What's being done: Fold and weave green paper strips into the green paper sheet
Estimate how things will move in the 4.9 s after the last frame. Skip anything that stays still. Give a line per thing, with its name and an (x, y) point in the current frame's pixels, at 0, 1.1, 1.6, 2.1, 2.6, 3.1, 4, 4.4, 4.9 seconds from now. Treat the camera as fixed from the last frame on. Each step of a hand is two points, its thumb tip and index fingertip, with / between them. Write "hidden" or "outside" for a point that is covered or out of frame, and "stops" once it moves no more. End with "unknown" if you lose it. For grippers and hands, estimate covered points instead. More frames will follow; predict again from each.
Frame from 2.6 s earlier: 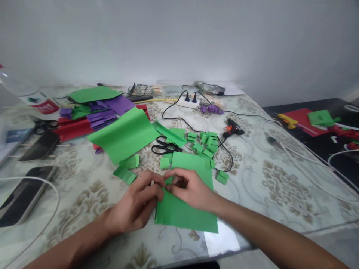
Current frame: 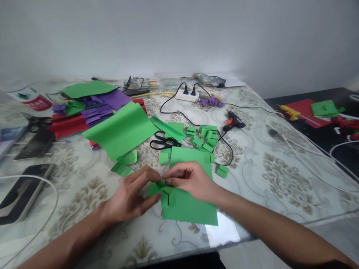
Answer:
creased green paper strip: (163, 191) (168, 192) (168, 191) (163, 190) (165, 192) (169, 194) (169, 194) (166, 192) (169, 198)
left hand: (159, 192)/(162, 184) (159, 186)/(164, 182) (156, 182)/(162, 180) (158, 186)/(160, 180) (158, 184)/(159, 181) (159, 184)/(162, 181) (158, 182)/(161, 179) (159, 182)/(162, 180) (159, 183)/(167, 178)
right hand: (162, 183)/(162, 180) (162, 180)/(166, 183) (161, 181)/(165, 182) (163, 184)/(165, 183) (161, 188)/(165, 185) (161, 187)/(166, 187) (163, 188)/(166, 184) (162, 189)/(167, 186) (162, 189)/(170, 188)

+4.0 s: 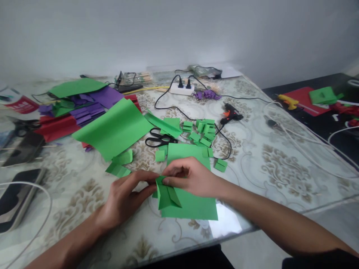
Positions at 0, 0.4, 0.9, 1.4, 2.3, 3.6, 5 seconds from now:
creased green paper strip: (165, 193) (163, 191) (166, 197) (163, 194) (160, 184) (158, 171) (159, 169)
left hand: (154, 181)/(157, 178) (155, 181)/(158, 179) (155, 182)/(164, 177) (152, 183)/(161, 178) (154, 177)/(162, 177) (162, 185)/(159, 171) (160, 183)/(158, 171)
right hand: (158, 188)/(162, 182) (158, 188)/(164, 184) (158, 188)/(167, 186) (159, 182)/(168, 182) (162, 178)/(165, 180) (160, 175)/(175, 163) (161, 173)/(180, 157)

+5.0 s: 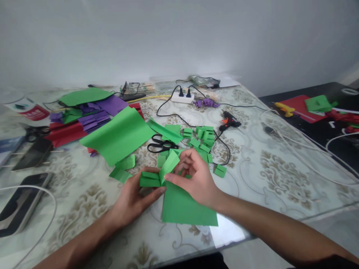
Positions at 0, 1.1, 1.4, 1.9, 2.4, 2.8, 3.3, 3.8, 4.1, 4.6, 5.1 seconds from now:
left hand: (161, 188)/(160, 176) (164, 184)/(165, 176) (165, 184)/(164, 183) (162, 180)/(162, 188) (161, 180)/(161, 186) (161, 178)/(160, 184) (166, 182)/(163, 189) (163, 180)/(163, 187) (161, 179)/(162, 183) (158, 178)/(162, 182) (159, 181)/(165, 184)
right hand: (163, 178)/(181, 163) (165, 180)/(180, 171) (165, 180)/(179, 170) (162, 182)/(175, 168) (162, 183)/(172, 169) (164, 181)/(169, 173) (162, 179)/(170, 170) (162, 183)/(172, 172) (162, 184)/(171, 174) (163, 184)/(166, 180) (162, 185)/(168, 176)

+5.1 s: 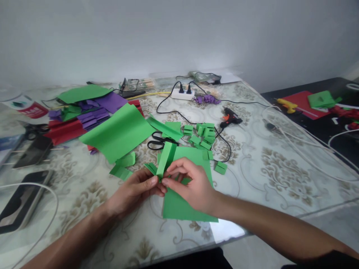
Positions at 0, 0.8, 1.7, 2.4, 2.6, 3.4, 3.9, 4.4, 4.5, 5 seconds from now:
creased green paper strip: (162, 165) (162, 164) (161, 164) (161, 165) (159, 161) (155, 161) (156, 163) (162, 162) (161, 161) (166, 163)
left hand: (159, 178)/(165, 181) (160, 178)/(164, 184) (157, 182)/(158, 180) (156, 183)/(158, 179) (156, 184)/(164, 172) (153, 181)/(160, 181) (150, 179)/(160, 177) (153, 181)/(162, 179) (153, 181)/(162, 178) (156, 182)/(165, 177)
right hand: (163, 182)/(168, 174) (163, 183)/(168, 175) (166, 182)/(165, 179) (166, 180)/(165, 177) (167, 180)/(162, 178) (169, 179)/(167, 173) (164, 168)/(166, 164) (166, 172)/(168, 166) (165, 180)/(167, 166) (164, 176)/(170, 171)

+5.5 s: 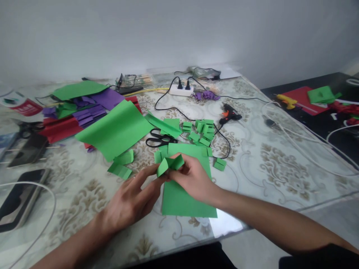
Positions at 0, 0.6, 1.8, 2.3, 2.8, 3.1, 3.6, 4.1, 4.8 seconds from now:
creased green paper strip: (169, 164) (167, 169) (171, 177) (166, 185) (162, 188) (158, 191) (155, 196) (151, 197) (158, 186)
left hand: (155, 185)/(165, 179) (154, 182)/(159, 179) (157, 180)/(157, 178) (151, 183)/(151, 177) (146, 184)/(147, 177) (145, 183)/(149, 174) (148, 183)/(150, 178) (155, 189)/(155, 179) (148, 174)/(155, 170)
right hand: (163, 172)/(168, 169) (167, 172)/(168, 164) (161, 184)/(168, 168) (163, 179)/(166, 171) (164, 173)/(167, 172) (157, 180)/(172, 172) (156, 185)/(165, 185) (154, 190)/(157, 183) (157, 180)/(164, 180)

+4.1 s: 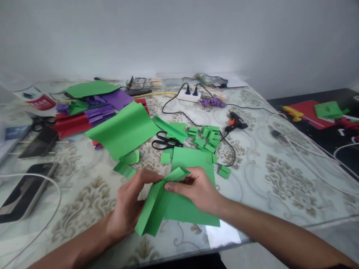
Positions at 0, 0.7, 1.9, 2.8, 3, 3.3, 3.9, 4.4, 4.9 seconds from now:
creased green paper strip: (158, 200) (164, 189) (168, 185) (168, 181) (168, 180) (168, 180) (167, 184) stops
left hand: (161, 192)/(161, 182) (155, 176)/(162, 172) (161, 179)/(162, 181) (161, 177)/(162, 180) (161, 177)/(161, 180) (163, 177)/(161, 178) (164, 179)/(162, 178) (161, 177)/(160, 181) (162, 178)/(160, 182)
right hand: (162, 193)/(164, 186) (164, 182)/(170, 184) (166, 182)/(172, 186) (164, 181)/(176, 179) (164, 182)/(176, 177) (164, 183)/(175, 177) (165, 181)/(177, 184) (166, 180)/(173, 175) (165, 184)/(173, 174)

